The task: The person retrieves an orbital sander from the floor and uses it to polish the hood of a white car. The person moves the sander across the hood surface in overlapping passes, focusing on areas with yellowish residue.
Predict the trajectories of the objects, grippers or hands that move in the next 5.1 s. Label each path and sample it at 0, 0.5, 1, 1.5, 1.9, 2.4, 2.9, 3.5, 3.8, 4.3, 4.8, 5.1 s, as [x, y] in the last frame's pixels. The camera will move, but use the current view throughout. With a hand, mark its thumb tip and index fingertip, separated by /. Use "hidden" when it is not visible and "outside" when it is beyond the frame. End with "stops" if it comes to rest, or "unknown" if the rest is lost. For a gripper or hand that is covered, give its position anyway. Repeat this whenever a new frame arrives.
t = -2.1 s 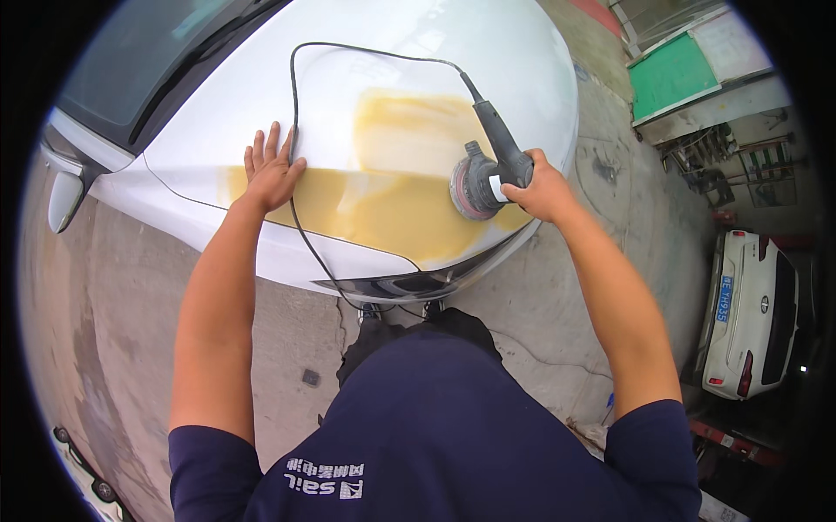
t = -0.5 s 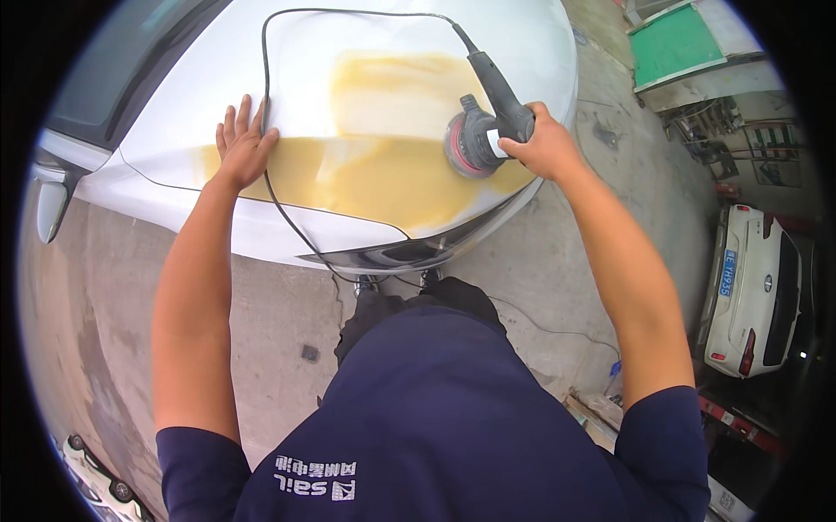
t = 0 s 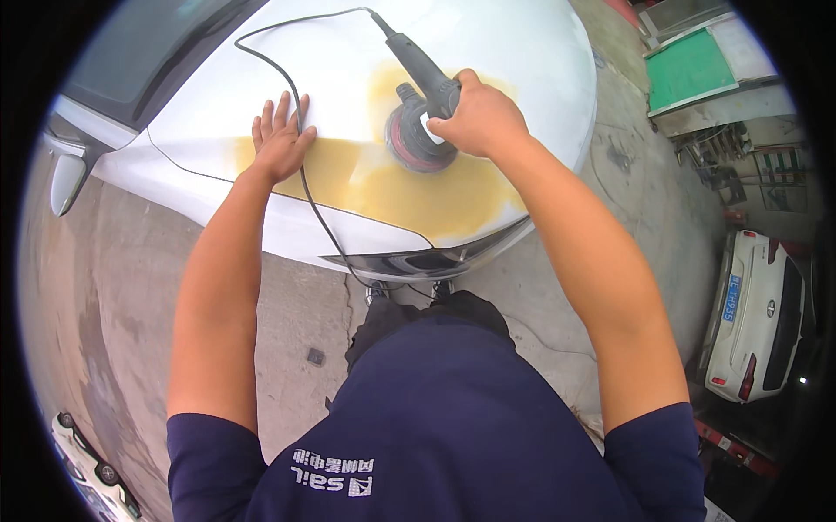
dark grey orbital sander: [426, 115] [427, 115] [517, 146] [440, 119] [390, 96] [487, 129] [499, 129] [384, 94] [454, 116] [523, 146] [393, 117] [367, 106]
black power cord: [285, 76] hidden hidden hidden [277, 85] [287, 82] [298, 78] [289, 79] [284, 79] [278, 128] [220, 228] [219, 242]
right hand: [437, 125]/[465, 92] [438, 127]/[468, 92] [532, 160]/[554, 132] [461, 131]/[476, 89] [406, 102]/[422, 59] [507, 145]/[525, 108] [518, 147]/[533, 109] [405, 99]/[417, 56] [477, 131]/[490, 89] [541, 163]/[548, 126] [417, 127]/[416, 76] [383, 108]/[387, 57]

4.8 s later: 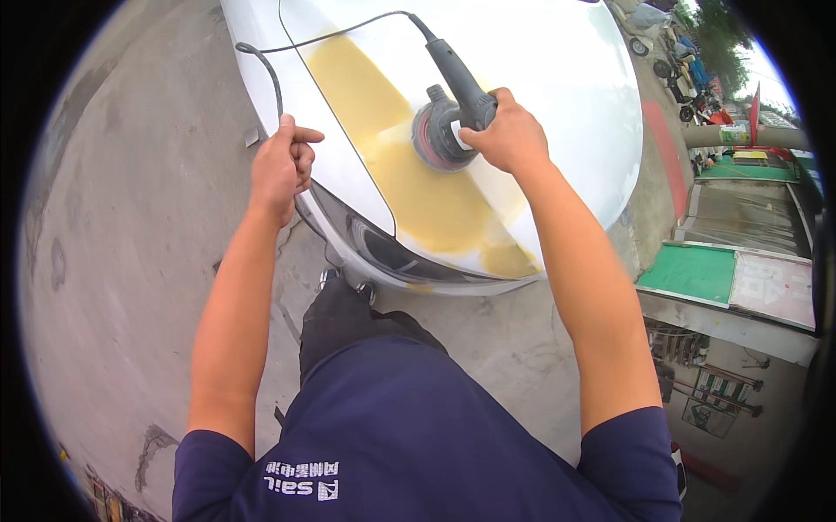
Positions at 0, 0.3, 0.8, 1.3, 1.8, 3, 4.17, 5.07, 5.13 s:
dark grey orbital sander: [455, 117] [445, 95] [511, 187] [509, 181] [446, 93] [470, 127] [537, 198] [526, 91] [532, 99]
black power cord: [273, 73] [261, 83] [326, 107] [336, 108] [292, 99] [331, 81] [409, 99] [363, 58] [369, 60]
left hand: [287, 117]/[319, 139] [273, 129]/[307, 148] [326, 152]/[361, 174] [324, 163]/[356, 182] [298, 148]/[333, 164] [334, 132]/[368, 155] [386, 151]/[412, 178] [334, 111]/[362, 137] [341, 111]/[369, 139]
right hand: [466, 137]/[495, 105] [455, 104]/[490, 76] [520, 210]/[550, 186] [516, 200]/[547, 180] [460, 103]/[499, 76] [483, 145]/[518, 120] [542, 213]/[570, 198] [529, 94]/[565, 82] [540, 109]/[576, 98]

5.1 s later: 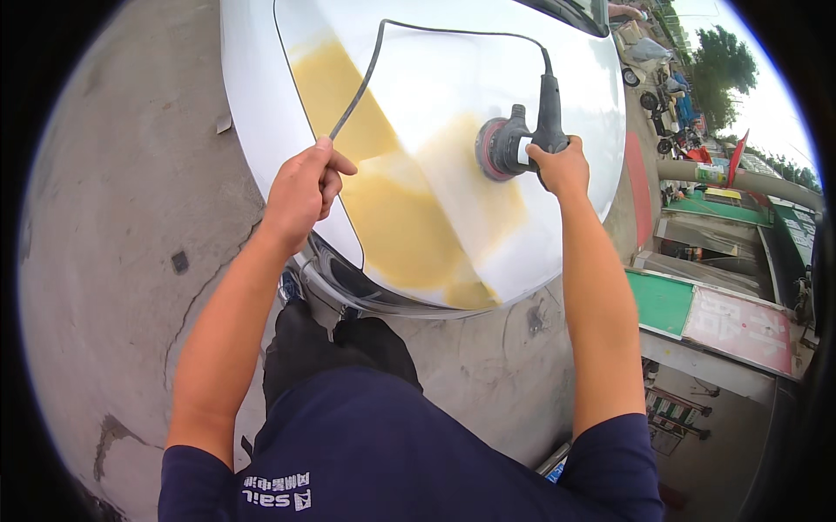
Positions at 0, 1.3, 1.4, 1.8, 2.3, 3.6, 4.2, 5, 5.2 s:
dark grey orbital sander: [524, 140] [523, 163] [535, 179] [549, 215] [501, 206] [445, 145] [485, 237] [431, 152] [442, 149]
black power cord: [364, 84] [423, 107] [441, 113] [472, 152] [422, 129] [342, 102] [395, 127] [338, 114] [339, 115]
left hand: [325, 140]/[350, 175] [388, 159]/[404, 192] [398, 166]/[412, 199] [413, 188]/[420, 220] [399, 185]/[411, 216] [341, 167]/[362, 198] [374, 191]/[389, 225] [347, 177]/[369, 209] [342, 179]/[366, 212]
right hand: [531, 153]/[570, 145] [530, 171]/[566, 170] [540, 190]/[574, 190] [551, 224]/[578, 229] [508, 221]/[540, 214] [453, 166]/[498, 146] [488, 260]/[524, 242] [439, 173]/[484, 150] [449, 169]/[494, 146]

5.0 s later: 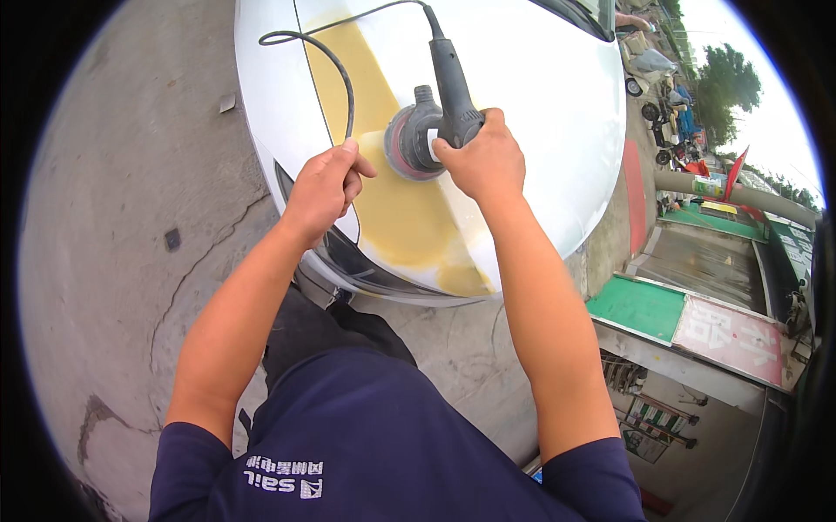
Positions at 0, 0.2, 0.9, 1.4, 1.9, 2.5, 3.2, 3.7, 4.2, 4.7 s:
dark grey orbital sander: [434, 128] [445, 126] [495, 230] [467, 161] [466, 160] [503, 234] [453, 128] [469, 189] [499, 235] [443, 143]
black power cord: [347, 81] [348, 82] [407, 104] [375, 93] [369, 99] [423, 114] [352, 93] [385, 104] [418, 118] [364, 101]
left hand: [350, 142]/[369, 177] [345, 143]/[366, 179] [374, 170]/[387, 205] [363, 159]/[378, 194] [359, 159]/[376, 194] [380, 178]/[390, 212] [351, 155]/[368, 189] [378, 166]/[392, 201] [382, 183]/[392, 217] [363, 158]/[379, 193]
right hand: [441, 148]/[486, 130] [451, 145]/[496, 127] [494, 253]/[530, 238] [472, 179]/[514, 167] [472, 179]/[512, 167] [503, 254]/[536, 244] [460, 144]/[500, 124] [474, 215]/[512, 194] [500, 257]/[532, 244] [446, 164]/[491, 142]

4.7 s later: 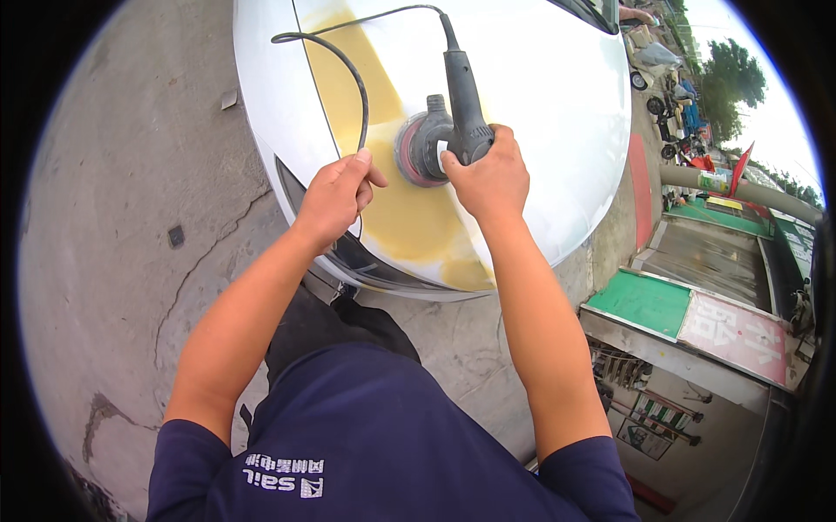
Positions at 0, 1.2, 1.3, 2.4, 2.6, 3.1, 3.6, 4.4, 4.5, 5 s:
dark grey orbital sander: [445, 136] [498, 217] [494, 210] [488, 199] [501, 224] [472, 148] [473, 113] [482, 197] [471, 189] [485, 241]
black power cord: [363, 94] [405, 98] [400, 97] [408, 87] [429, 99] [379, 61] [491, 39] [535, 140] [519, 128] [532, 183]
left hand: [363, 151]/[380, 187] [378, 163]/[391, 198] [376, 162]/[389, 197] [389, 150]/[401, 186] [395, 153]/[403, 188] [368, 123]/[381, 156] [477, 102]/[453, 101] [500, 197]/[473, 179] [490, 184]/[461, 167] [500, 255]/[474, 230]
right hand: [448, 157]/[494, 135] [501, 241]/[535, 224] [498, 235]/[532, 218] [490, 223]/[526, 210] [502, 245]/[536, 236] [478, 168]/[517, 148] [462, 106]/[482, 116] [449, 194]/[500, 205] [445, 188]/[490, 196] [463, 237]/[493, 241]

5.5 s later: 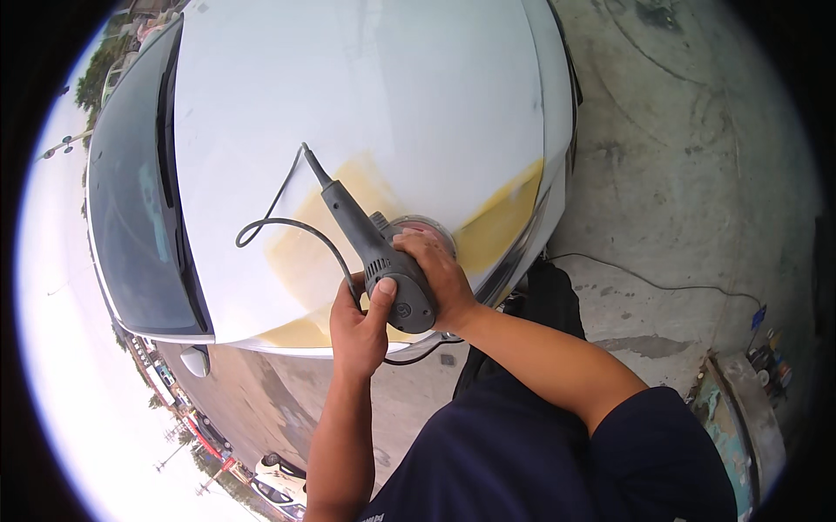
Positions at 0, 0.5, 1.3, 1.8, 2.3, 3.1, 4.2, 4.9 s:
dark grey orbital sander: [397, 266] [413, 261] [358, 277] [364, 277] [388, 281] [297, 322] [336, 287] [322, 300]
black power cord: [303, 226] [316, 207] [278, 261] [284, 263] [299, 249] [234, 322] [242, 338] [243, 346]
left hand: [388, 276]/[380, 279] [405, 266]/[392, 269] [338, 296]/[340, 290] [350, 296]/[345, 295] [382, 301]/[368, 292] [276, 333]/[295, 332] [270, 361]/[289, 354] [269, 366]/[290, 359]
right hand: [392, 289]/[399, 244] [403, 281]/[418, 238] [360, 299]/[363, 259] [364, 300]/[370, 261] [382, 301]/[392, 262] [308, 331]/[291, 303] [341, 311]/[335, 283] [328, 323]/[322, 294]

